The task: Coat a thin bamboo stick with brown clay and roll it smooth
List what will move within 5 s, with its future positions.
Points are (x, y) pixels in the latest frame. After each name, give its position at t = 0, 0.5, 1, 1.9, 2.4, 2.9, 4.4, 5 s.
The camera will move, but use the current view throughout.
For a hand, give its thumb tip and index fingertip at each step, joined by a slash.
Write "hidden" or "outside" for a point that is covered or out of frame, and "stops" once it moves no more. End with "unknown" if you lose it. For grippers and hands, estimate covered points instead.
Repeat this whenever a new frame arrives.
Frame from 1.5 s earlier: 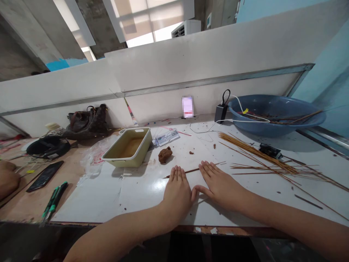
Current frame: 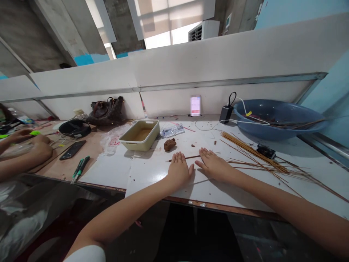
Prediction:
left hand: (192, 164)/(182, 155) (191, 164)/(181, 154) (192, 163)/(181, 155) (193, 176)/(183, 163) (189, 176)/(180, 163) (186, 172)/(179, 160) (187, 169)/(180, 159) (182, 166)/(176, 157)
right hand: (196, 165)/(198, 153) (197, 166)/(196, 157) (197, 164)/(198, 153) (203, 175)/(203, 159) (205, 173)/(204, 157) (202, 169)/(204, 155) (194, 170)/(193, 156) (194, 167)/(192, 152)

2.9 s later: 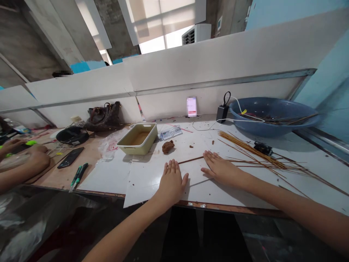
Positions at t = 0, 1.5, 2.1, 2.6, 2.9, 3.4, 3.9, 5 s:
left hand: (185, 173)/(177, 161) (185, 170)/(179, 161) (181, 168)/(175, 159) (178, 167)/(173, 159) (178, 175)/(173, 164) (177, 178)/(171, 165) (177, 174)/(171, 163) (178, 179)/(172, 167)
right hand: (200, 169)/(202, 155) (193, 171)/(191, 157) (193, 168)/(191, 153) (193, 169)/(191, 153) (197, 178)/(195, 160) stops

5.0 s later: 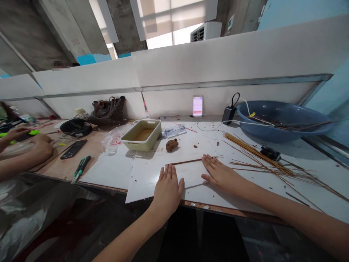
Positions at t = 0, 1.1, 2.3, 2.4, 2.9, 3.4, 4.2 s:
left hand: (182, 178)/(176, 165) (187, 172)/(181, 161) (182, 176)/(178, 165) (183, 173)/(177, 162) (183, 178)/(177, 166) (179, 179)/(176, 167) (177, 167)/(173, 158)
right hand: (201, 176)/(200, 159) (188, 177)/(189, 160) (194, 180)/(192, 162) (193, 177)/(191, 161) (195, 179)/(194, 162) (196, 181)/(195, 163) (193, 168)/(191, 155)

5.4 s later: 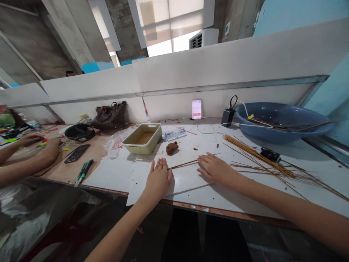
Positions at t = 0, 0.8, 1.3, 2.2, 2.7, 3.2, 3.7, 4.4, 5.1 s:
clay-coated bamboo stick: (190, 162) (192, 160) (192, 160) (200, 161) (197, 154) (197, 153) (196, 154) (195, 155) (193, 162)
left hand: (169, 170)/(167, 160) (163, 168)/(164, 169) (162, 166)/(161, 169) (200, 159)/(200, 160) (194, 157)/(196, 157) (193, 155)/(196, 159) (194, 156)/(195, 157) (193, 157)/(196, 158) (189, 148)/(190, 153)
right hand: (198, 169)/(195, 160) (205, 163)/(198, 159) (206, 161)/(199, 156) (207, 158)/(206, 159) (213, 152)/(212, 152) (212, 151)/(211, 150) (211, 152)/(209, 148) (210, 154)/(207, 150) (200, 178)/(201, 160)

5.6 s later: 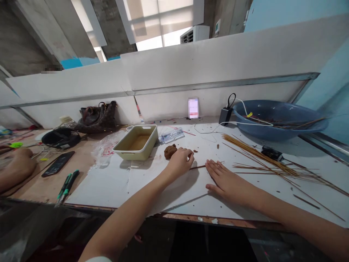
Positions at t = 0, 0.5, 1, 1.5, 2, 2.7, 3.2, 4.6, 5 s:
clay-coated bamboo stick: (195, 167) (196, 168) (193, 167) (193, 166) (192, 165) (188, 164) stops
left hand: (191, 155)/(193, 160) (196, 162)/(199, 164) (200, 166)/(203, 167) (202, 166)/(205, 167) (201, 166)/(205, 167) (198, 162)/(199, 155) (198, 163)/(199, 161) stops
right hand: (206, 187)/(202, 165) (213, 163)/(213, 165) (209, 164)/(206, 162) (208, 164)/(205, 165) (209, 163)/(207, 165) (223, 152)/(219, 150) (221, 154)/(219, 154) (222, 146)/(219, 145) (219, 143)/(221, 147)

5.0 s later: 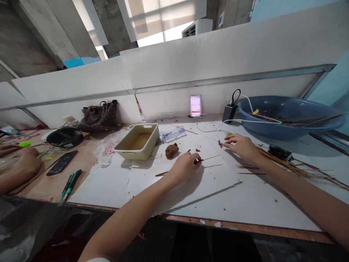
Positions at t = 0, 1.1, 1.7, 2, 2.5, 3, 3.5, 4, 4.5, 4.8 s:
clay-coated bamboo stick: (189, 164) (190, 164) (189, 163) (189, 164) (190, 164) (190, 164) (189, 163) (191, 161) (199, 158) (198, 158)
left hand: (199, 163)/(201, 162) (202, 164)/(202, 160) (202, 164)/(202, 165) (204, 164)/(205, 165) (204, 165)/(204, 165) (206, 167)/(204, 160) (204, 167)/(204, 158) (203, 162)/(203, 162) (201, 161)/(201, 161) (199, 160)/(199, 160)
right hand: (222, 142)/(224, 146) (214, 159)/(211, 160) (214, 161)/(211, 162) (214, 161)/(211, 162) (214, 161)/(212, 163) (215, 161)/(211, 163) (215, 161)/(211, 163) (216, 157)/(218, 163) (224, 141)/(230, 155) (225, 140)/(227, 149)

